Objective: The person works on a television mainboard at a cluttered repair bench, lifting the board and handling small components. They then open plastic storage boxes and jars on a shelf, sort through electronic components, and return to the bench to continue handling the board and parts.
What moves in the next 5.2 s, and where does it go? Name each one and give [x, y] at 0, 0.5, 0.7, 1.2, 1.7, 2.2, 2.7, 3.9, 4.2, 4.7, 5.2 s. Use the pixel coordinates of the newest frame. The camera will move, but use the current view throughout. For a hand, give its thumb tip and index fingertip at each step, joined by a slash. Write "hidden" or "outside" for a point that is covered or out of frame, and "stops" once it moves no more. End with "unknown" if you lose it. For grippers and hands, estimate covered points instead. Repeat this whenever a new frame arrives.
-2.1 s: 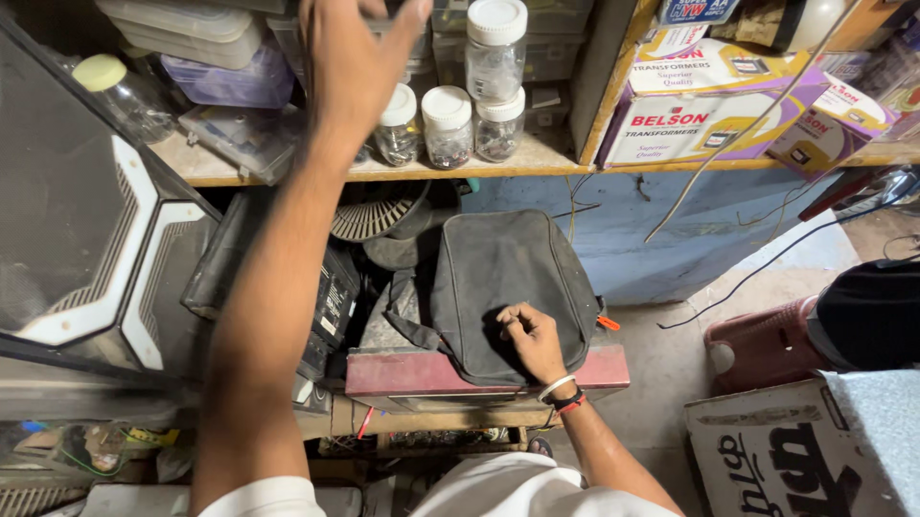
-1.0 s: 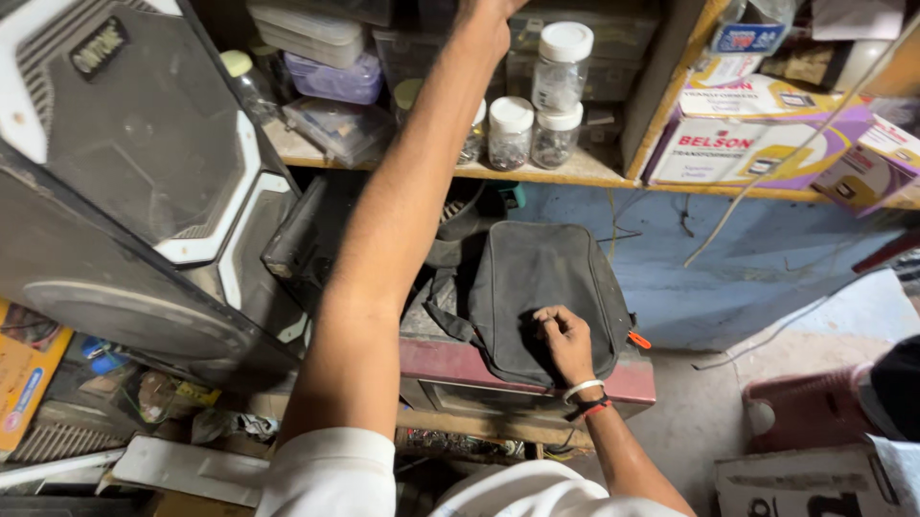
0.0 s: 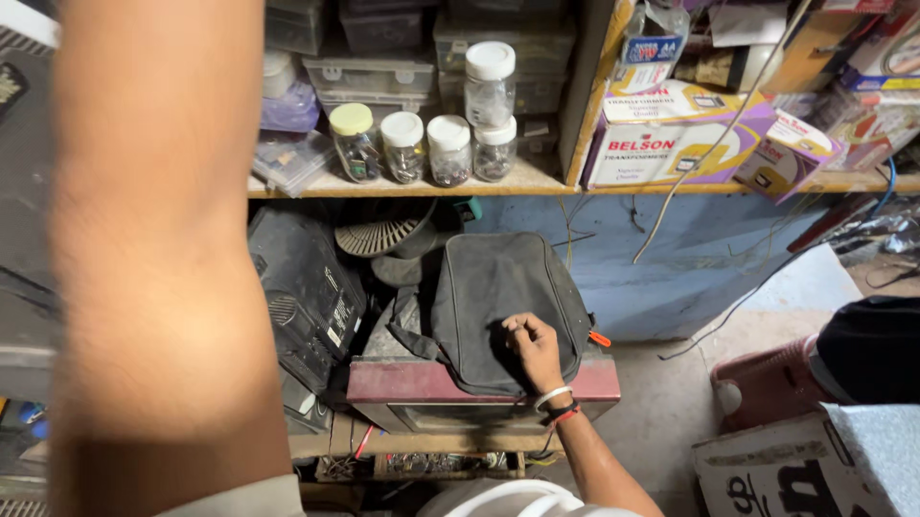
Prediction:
clear hinged box of blue capacitors: hidden hidden hidden hidden [512, 339] [498, 356] [485, 359] [508, 357] [518, 356] [511, 349] [502, 348]
left hand: [444, 45]/outside [359, 262]/[284, 208] [353, 277]/[279, 229] unknown
right hand: [510, 313]/[503, 318] [517, 310]/[508, 315] [519, 309]/[510, 313] [533, 311]/[524, 313] [564, 348]/[578, 310] [562, 377]/[567, 358] [499, 386]/[490, 356] [540, 350]/[529, 325] [529, 357]/[532, 334] [563, 383]/[543, 307] [564, 373]/[541, 355]

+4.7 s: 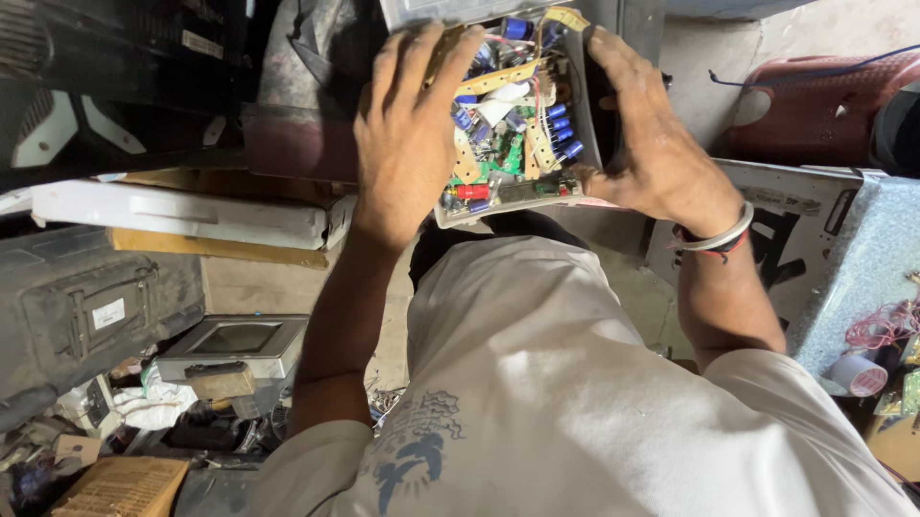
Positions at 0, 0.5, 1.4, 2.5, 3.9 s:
clear hinged box of blue capacitors: [510, 118] [496, 113] [501, 109] [517, 114] [485, 98]
left hand: [435, 108]/[471, 31] [433, 101]/[458, 22] [411, 87]/[406, 43] [473, 191]/[477, 108] [423, 149]/[437, 109]
right hand: [577, 179]/[591, 45] [585, 166]/[558, 140] [613, 31]/outside [532, 200]/[606, 128] [505, 173]/[540, 112]

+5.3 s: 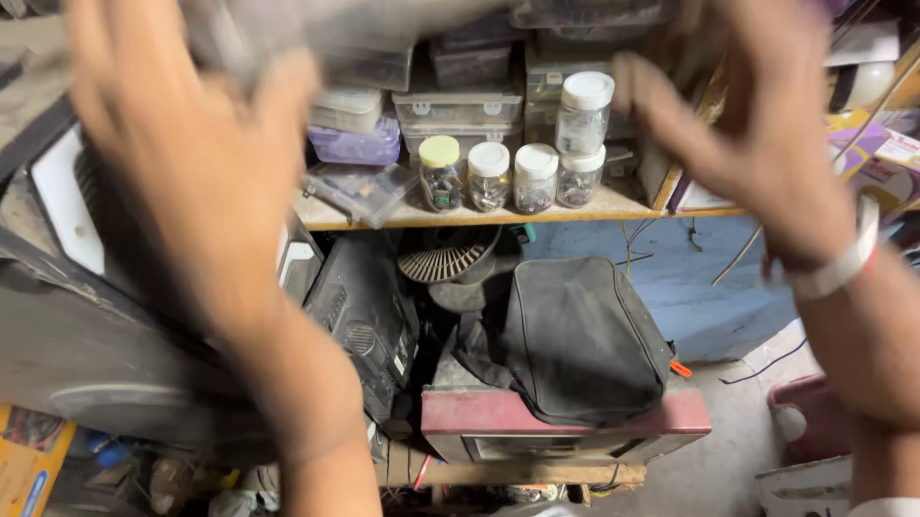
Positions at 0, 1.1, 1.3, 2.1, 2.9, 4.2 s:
open grey plastic tub of parts: [345, 22] [581, 366] [584, 366] [585, 362] stops
small purple plastic box: hidden [583, 363] [645, 318] [666, 324] [691, 323] [586, 368]
flat white rectangular case: hidden [595, 346] [595, 346] [604, 336] [585, 299] hidden
left hand: [296, 80]/[241, 23] [552, 427]/[553, 412] [553, 426]/[550, 414] [568, 381]/[577, 345] [560, 357]/[562, 317] [554, 324]/[538, 293]

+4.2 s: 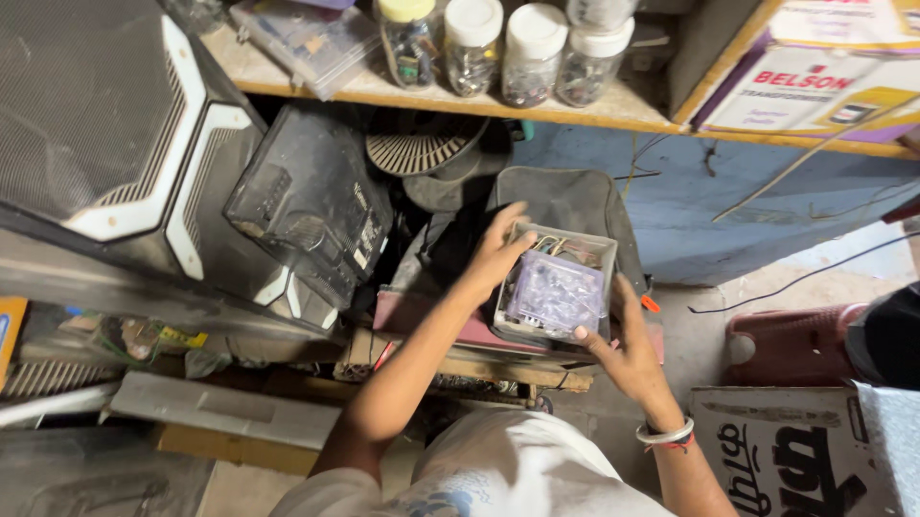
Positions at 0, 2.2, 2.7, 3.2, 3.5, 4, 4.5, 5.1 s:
clear hinged box of black connectors: hidden hidden hidden outside [473, 144] [546, 277] [552, 286] [552, 286]
left hand: [534, 242]/[524, 205] outside unknown
right hand: [577, 331]/[613, 277] [637, 196]/[639, 183] [569, 188]/[571, 178] [509, 108]/[514, 49] [557, 179]/[524, 143] [595, 271]/[591, 250] [641, 318]/[645, 281] [666, 332]/[660, 317]

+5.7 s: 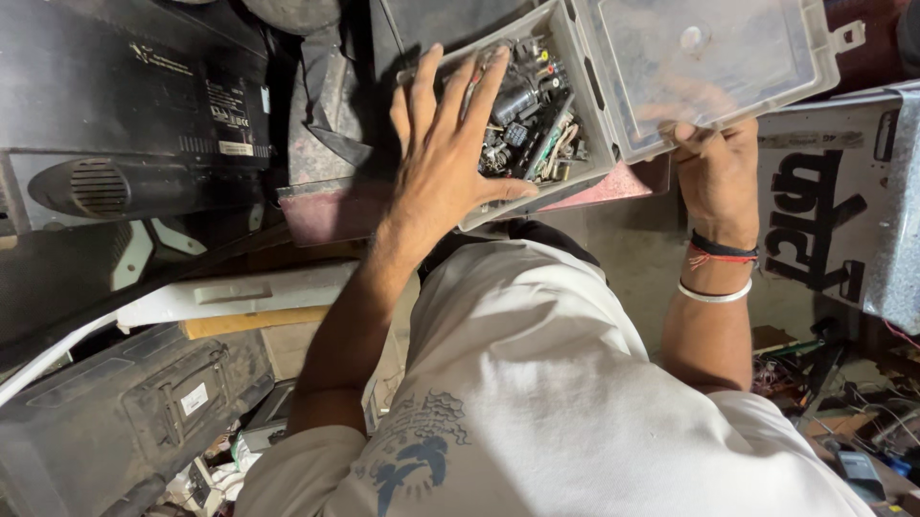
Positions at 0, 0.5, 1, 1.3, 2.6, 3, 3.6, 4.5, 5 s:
clear hinged box of black connectors: [517, 118] [504, 118] [515, 100] [469, 99] hidden hidden hidden hidden hidden
left hand: [533, 189]/[488, 55] [443, 131]/[378, 53] [453, 103]/[402, 65] [400, 108]/[401, 74] unknown
right hand: [684, 127]/[678, 95] [614, 158]/[655, 77] [571, 180]/[559, 123] [556, 171]/[552, 116] [502, 54]/outside unknown

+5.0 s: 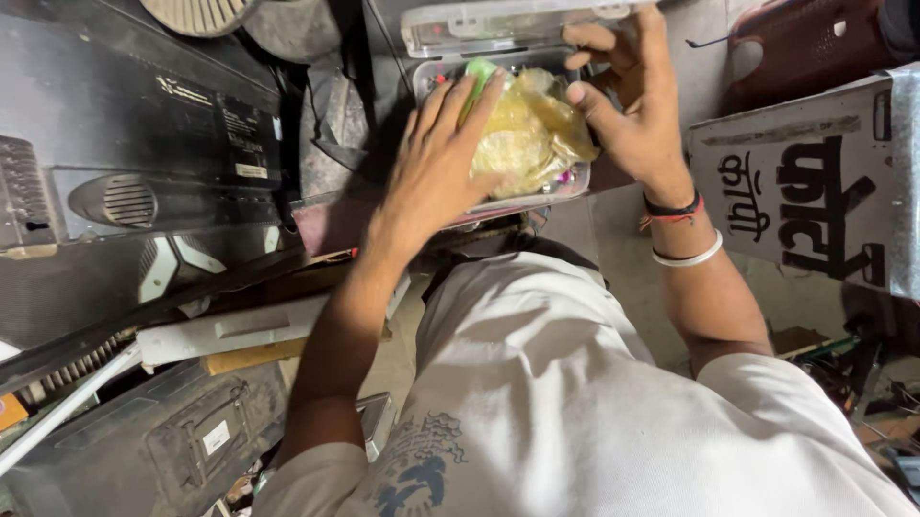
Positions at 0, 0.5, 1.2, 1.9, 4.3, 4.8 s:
crumpled yellow plastic bag: [525, 136] [476, 70] [540, 116] [510, 133] hidden hidden
left hand: [498, 181]/[496, 86] [438, 83]/[427, 38] [519, 164]/[524, 89] [461, 217]/[441, 114] unknown
right hand: [569, 92]/outside [557, 101]/[554, 66] [581, 50]/outside [584, 225]/[562, 118] [549, 88]/[568, 20] [518, 113]/[518, 69]

